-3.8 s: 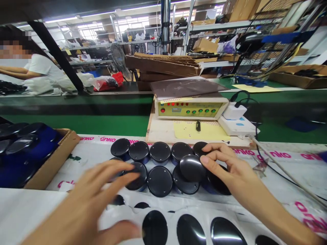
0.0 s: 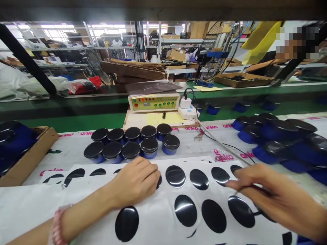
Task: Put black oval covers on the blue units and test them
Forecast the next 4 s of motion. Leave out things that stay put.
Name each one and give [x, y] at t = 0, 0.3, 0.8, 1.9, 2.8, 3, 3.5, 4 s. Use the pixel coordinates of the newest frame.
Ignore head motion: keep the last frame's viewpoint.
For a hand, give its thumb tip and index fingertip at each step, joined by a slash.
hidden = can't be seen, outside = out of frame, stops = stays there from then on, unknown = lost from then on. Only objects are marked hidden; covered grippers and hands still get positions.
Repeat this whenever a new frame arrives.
black oval cover: [127, 223] [127, 223] [127, 223] [127, 223] [127, 223] [127, 223] [138, 179] [148, 138]
thin black rings: [246, 202] [175, 177] [177, 180] [146, 207] [87, 195] [82, 199] stops
white backing sheet: [102, 221] [91, 204] [91, 201] [55, 222] [84, 218] [99, 215] [65, 211] [48, 204]
left hand: [158, 177]/[160, 174] [165, 211]/[166, 177] [167, 215]/[166, 178] [139, 206]/[146, 201] [94, 204]/[94, 180] [90, 202]/[79, 178] [110, 199]/[118, 177] [113, 181]/[111, 158]
right hand: [222, 178]/[210, 172] [176, 173]/[165, 175] [176, 175]/[166, 176] [147, 198]/[156, 197] [102, 215]/[98, 198] [123, 203]/[117, 198] [124, 214]/[124, 216] [146, 127]/[156, 132]

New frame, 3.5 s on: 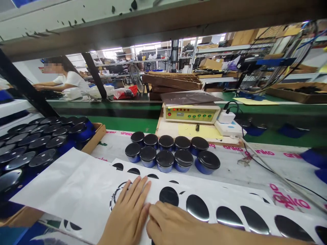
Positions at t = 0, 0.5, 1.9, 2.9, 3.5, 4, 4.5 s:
black oval cover: [176, 194] [191, 152] [182, 141] [182, 140] [174, 139] stops
black oval cover: [169, 197] [169, 197] [169, 197] [169, 197] [174, 174] [178, 157] [170, 161]
white backing sheet: [105, 197] [94, 187] stops
left hand: [143, 202]/[152, 183] [148, 185]/[149, 162] [166, 170]/[164, 149] [169, 168]/[164, 148] [166, 170]/[161, 151] stops
right hand: [156, 224]/[156, 226] [190, 141]/[199, 147] [184, 135]/[188, 140] [184, 137]/[187, 134] unknown

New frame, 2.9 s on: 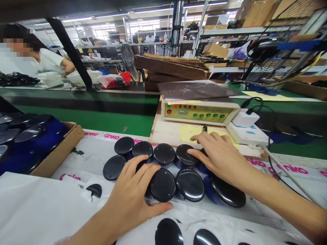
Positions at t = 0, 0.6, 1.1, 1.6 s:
black oval cover: [187, 154] [177, 161] stops
black oval cover: [169, 233] [176, 204] [182, 181] [168, 181]
left hand: [167, 199]/[160, 168] [162, 202]/[155, 173] stops

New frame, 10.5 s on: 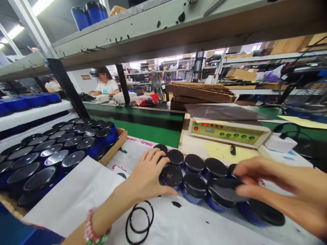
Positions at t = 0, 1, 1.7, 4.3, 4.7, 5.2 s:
left hand: [177, 201]/[172, 169] [176, 188]/[170, 164] [177, 188]/[170, 165] [167, 164]/[171, 153] [164, 166]/[168, 159] [163, 166]/[168, 160]

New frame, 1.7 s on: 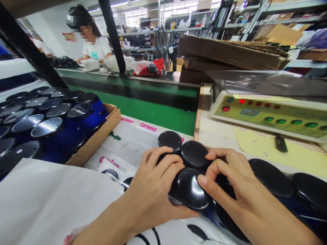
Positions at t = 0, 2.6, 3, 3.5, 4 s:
left hand: [200, 211]/[188, 170] [189, 178]/[200, 157] [179, 173]/[185, 161] [177, 171]/[185, 160] [176, 171]/[186, 159]

